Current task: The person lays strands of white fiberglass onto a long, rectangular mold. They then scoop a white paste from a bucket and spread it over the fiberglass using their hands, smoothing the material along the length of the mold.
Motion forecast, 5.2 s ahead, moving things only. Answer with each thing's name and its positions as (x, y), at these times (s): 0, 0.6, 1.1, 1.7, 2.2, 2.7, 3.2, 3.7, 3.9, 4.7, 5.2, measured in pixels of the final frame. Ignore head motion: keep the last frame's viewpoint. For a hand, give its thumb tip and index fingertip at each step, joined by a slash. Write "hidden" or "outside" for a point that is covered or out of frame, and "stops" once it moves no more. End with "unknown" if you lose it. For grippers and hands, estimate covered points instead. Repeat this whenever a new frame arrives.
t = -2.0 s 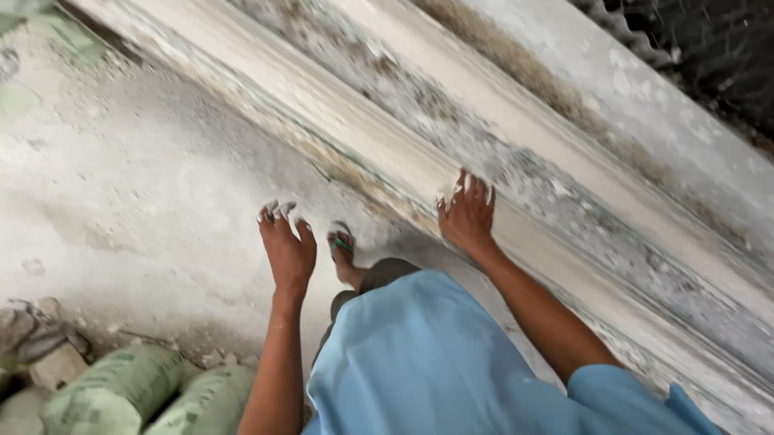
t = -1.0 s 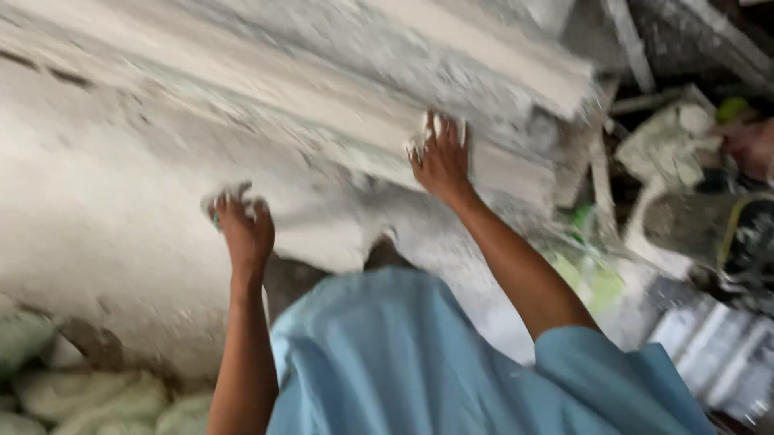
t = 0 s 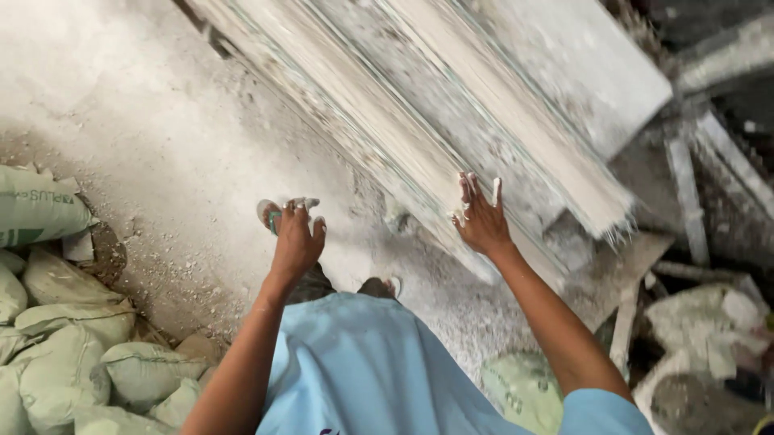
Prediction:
left hand: (319, 221)/(313, 201) (14, 21)/outside outside outside outside outside outside outside outside outside outside
right hand: (453, 215)/(464, 177) outside outside outside outside outside outside outside outside outside outside

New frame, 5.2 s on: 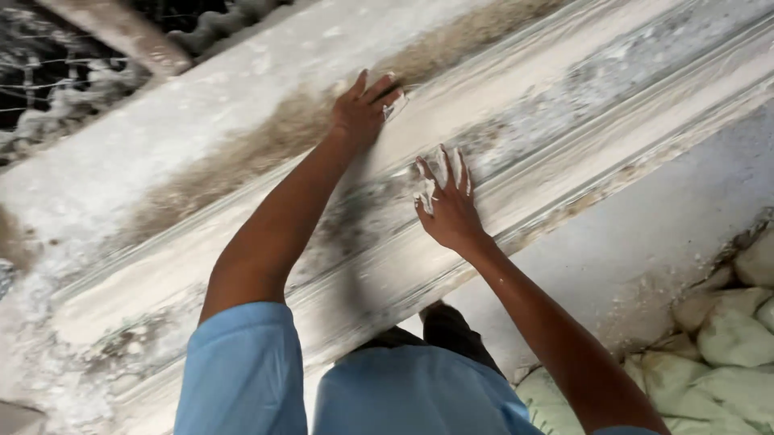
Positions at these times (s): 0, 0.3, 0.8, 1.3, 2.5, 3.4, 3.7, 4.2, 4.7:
left hand: (386, 120)/(403, 97) (470, 75)/(485, 58) outside outside outside outside outside outside outside
right hand: (424, 203)/(427, 160) (584, 162)/(603, 117) (711, 56)/(728, 12) outside outside outside outside outside outside

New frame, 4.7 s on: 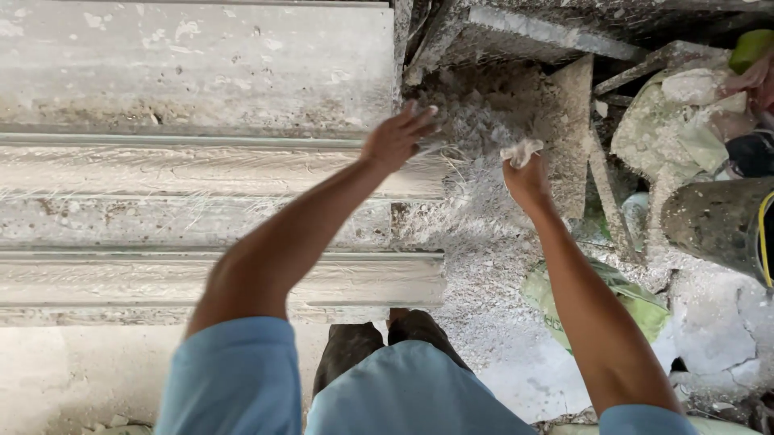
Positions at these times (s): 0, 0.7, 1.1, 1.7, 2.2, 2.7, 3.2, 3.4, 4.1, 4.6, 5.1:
plaster-coated tuft of white fiberglass strands: (520, 152) (467, 166) hidden hidden hidden (454, 159) (453, 160) (451, 162) (403, 199) (352, 199) (280, 190)
left hand: (396, 143)/(434, 142) (445, 196)/(444, 168) (446, 185)/(446, 176) (418, 180)/(413, 169) (308, 172)/(302, 174) (408, 201)/(402, 177) (438, 207)/(423, 169) (427, 211)/(422, 169) (418, 212)/(411, 205) (376, 217)/(369, 215) (298, 206)/(293, 204)
right hand: (506, 157)/(516, 154) (458, 168)/(481, 160) (500, 183)/(517, 178) (434, 181)/(425, 155) (432, 175)/(444, 143) (438, 172)/(455, 150) (450, 168)/(460, 142) (442, 171)/(444, 156) (438, 186)/(436, 165) (384, 194)/(355, 163) (289, 183)/(249, 159)

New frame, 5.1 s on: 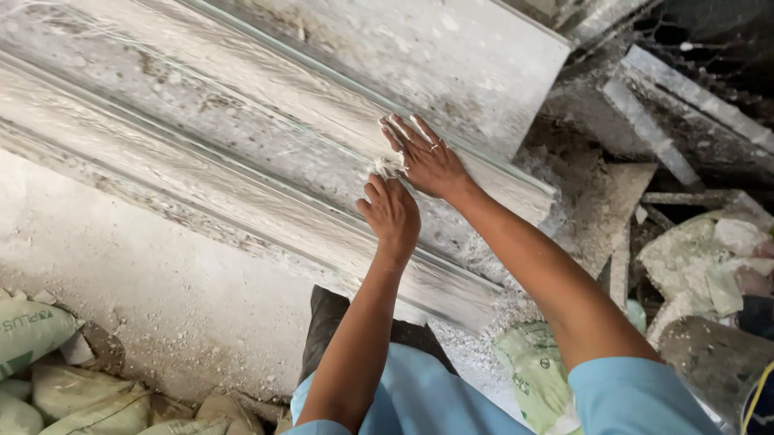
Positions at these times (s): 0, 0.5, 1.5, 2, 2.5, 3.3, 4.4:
plaster-coated tuft of white fiberglass strands: (387, 167) (244, 88) outside outside outside hidden hidden
left hand: (397, 189)/(392, 185) (260, 114)/(251, 104) outside outside outside outside outside
right hand: (401, 165)/(384, 126) (251, 81)/(224, 34) outside outside outside outside outside

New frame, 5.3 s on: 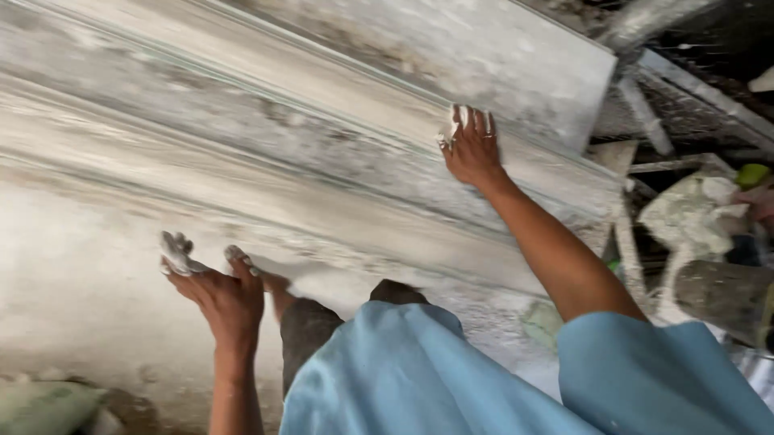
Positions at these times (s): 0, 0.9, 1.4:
left hand: (232, 252)/(170, 238) (393, 292)/(350, 278) (263, 294)/(196, 288)
right hand: (441, 144)/(458, 106) (564, 205)/(559, 170) (375, 122)/(360, 78)

